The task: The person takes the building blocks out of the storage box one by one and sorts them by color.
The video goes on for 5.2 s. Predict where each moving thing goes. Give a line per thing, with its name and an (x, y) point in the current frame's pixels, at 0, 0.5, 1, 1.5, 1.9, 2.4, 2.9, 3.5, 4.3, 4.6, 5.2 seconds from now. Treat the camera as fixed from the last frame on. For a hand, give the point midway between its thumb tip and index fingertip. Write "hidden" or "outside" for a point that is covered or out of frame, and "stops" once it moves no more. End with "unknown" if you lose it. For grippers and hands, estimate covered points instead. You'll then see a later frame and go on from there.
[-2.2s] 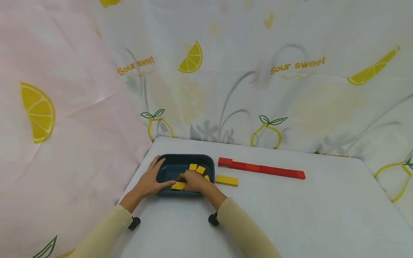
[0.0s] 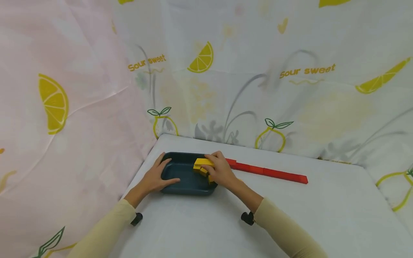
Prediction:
long yellow block: (205, 163) (229, 167) (245, 172) (257, 180) (254, 186) stops
right hand: (199, 162) (221, 168) (238, 173) (250, 181) (248, 188) (246, 187) (245, 187) (245, 187) (234, 173) (217, 167) (189, 166)

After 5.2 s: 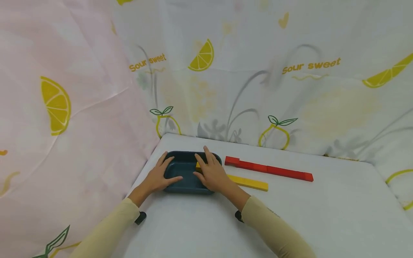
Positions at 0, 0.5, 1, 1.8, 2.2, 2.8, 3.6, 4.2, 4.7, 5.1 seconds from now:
yellow cube: (198, 165) hidden hidden (197, 168) (194, 166) (194, 160) (199, 160) (232, 170) (268, 176) (276, 181)
right hand: (191, 165) (187, 167) (184, 168) (190, 169) (187, 168) (186, 161) (191, 161) (224, 172) (260, 178) (268, 183)

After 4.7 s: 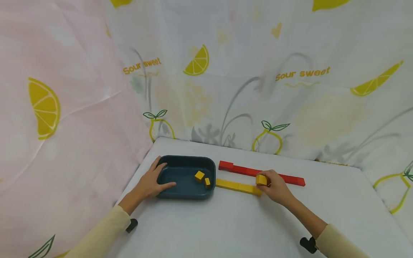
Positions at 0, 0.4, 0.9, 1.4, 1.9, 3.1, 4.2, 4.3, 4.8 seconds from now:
yellow cube: (261, 180) (270, 185) (267, 190) (266, 190) (266, 190) hidden (266, 191) stops
right hand: (253, 182) (262, 187) (260, 194) stops

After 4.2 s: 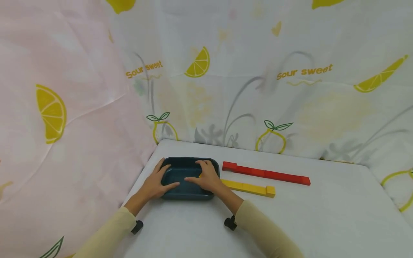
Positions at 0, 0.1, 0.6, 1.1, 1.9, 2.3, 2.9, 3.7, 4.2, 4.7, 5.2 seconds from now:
yellow cube: (200, 176) (200, 176) (199, 177) (192, 170) (187, 172) (187, 173) (198, 171) (261, 175) (283, 182) (283, 188) (279, 191)
right hand: (187, 171) (187, 173) (192, 177) (182, 171) (178, 173) (178, 175) (188, 173) (252, 179) (274, 185) (275, 191) (272, 194)

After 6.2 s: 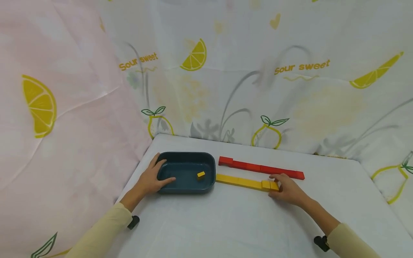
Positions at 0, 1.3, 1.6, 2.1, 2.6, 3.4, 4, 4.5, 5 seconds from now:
small yellow block: (201, 174) (201, 174) (201, 174) (201, 174) (196, 173) (189, 170) (190, 169) (200, 168) (261, 174)
right hand: (265, 186) (232, 165) (213, 165) (195, 169) (189, 174) (184, 171) (183, 170) (192, 169) (253, 176)

